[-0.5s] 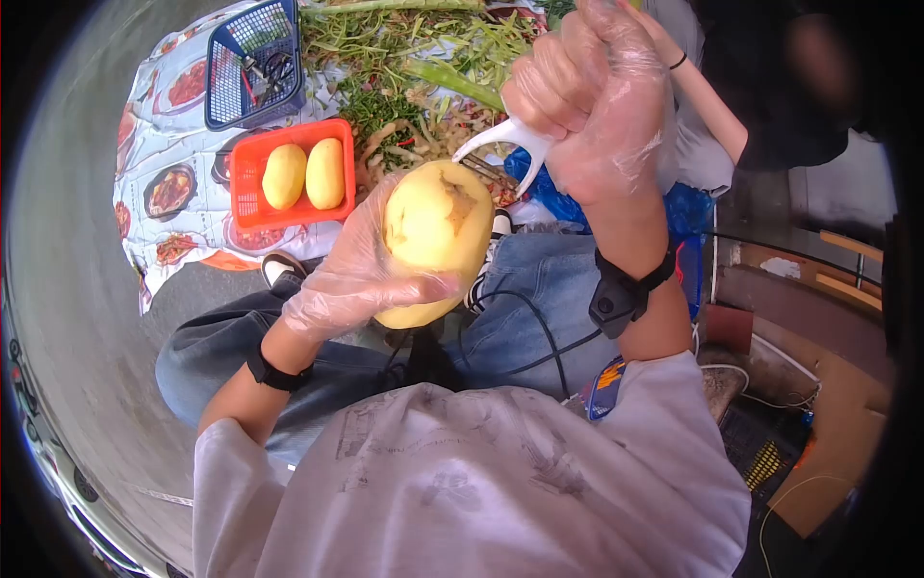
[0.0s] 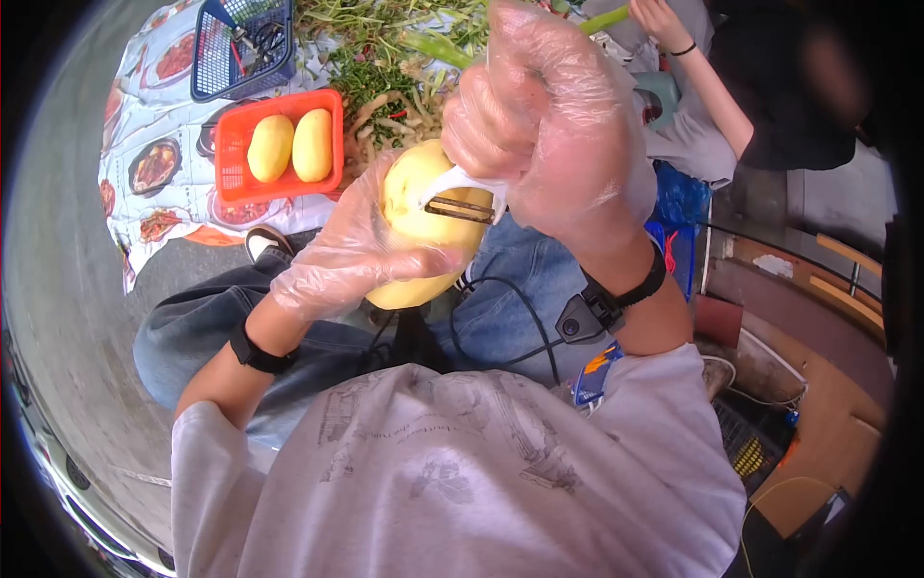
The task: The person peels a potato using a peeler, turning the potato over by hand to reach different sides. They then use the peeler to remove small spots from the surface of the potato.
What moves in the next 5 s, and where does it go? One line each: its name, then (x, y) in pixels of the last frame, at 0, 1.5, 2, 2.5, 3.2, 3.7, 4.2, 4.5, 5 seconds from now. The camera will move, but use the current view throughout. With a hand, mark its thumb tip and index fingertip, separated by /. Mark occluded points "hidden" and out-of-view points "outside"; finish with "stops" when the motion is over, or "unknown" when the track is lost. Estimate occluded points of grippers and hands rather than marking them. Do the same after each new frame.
large peeled potato: (422, 224) (442, 211) (445, 215) (447, 225) (439, 202) (422, 187) (419, 197) (420, 199) (437, 216)
white peeler with light blue handle: (474, 182) (504, 150) (499, 174) (506, 180) (578, 132) (507, 128) (568, 72) (576, 73) (501, 155)
left hand: (467, 263)/(447, 160) (475, 291)/(451, 157) (474, 295)/(451, 161) (471, 295)/(455, 170) (469, 285)/(437, 146) (458, 261)/(414, 133) (459, 258)/(415, 137) (460, 256)/(415, 136) (474, 271)/(448, 155)
right hand: (513, 13)/(548, 101) (604, 3)/(610, 102) (570, 37)/(583, 119) (524, 67)/(538, 132) (646, 51)/(628, 118) (448, 157)/(472, 156) (524, 73)/(534, 68) (526, 62)/(545, 75) (603, 6)/(610, 102)

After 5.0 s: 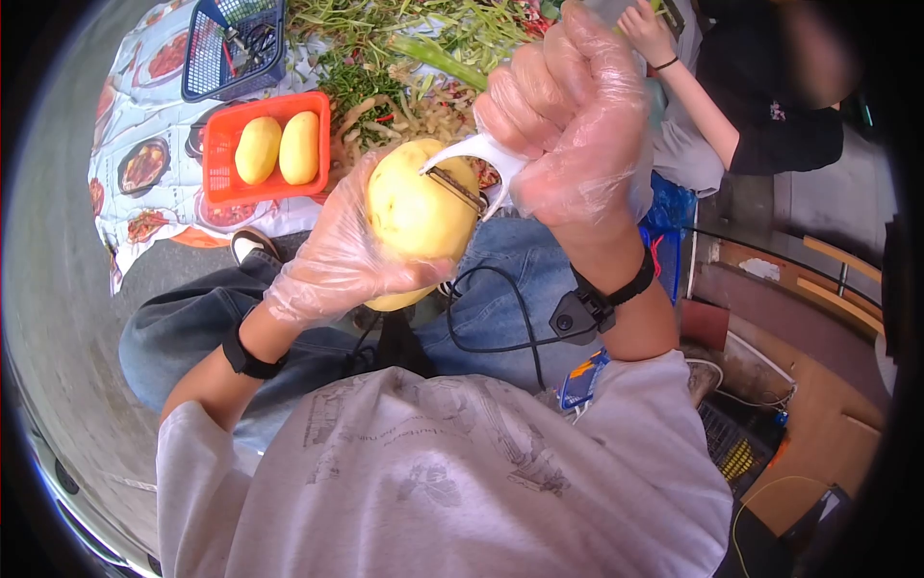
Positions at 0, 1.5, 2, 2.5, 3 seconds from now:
large peeled potato: (420, 217) (433, 203) (436, 218) (439, 229) (423, 206)
white peeler with light blue handle: (484, 156) (486, 160) (482, 176) (506, 151) (554, 140)
left hand: (456, 271)/(432, 157) (467, 283)/(436, 145) (466, 294)/(443, 173) (461, 305)/(437, 181) (455, 291)/(413, 144)
right hand: (587, 9)/(592, 103) (614, 10)/(601, 120) (566, 43)/(566, 130) (555, 37)/(558, 132) (628, 69)/(604, 88)

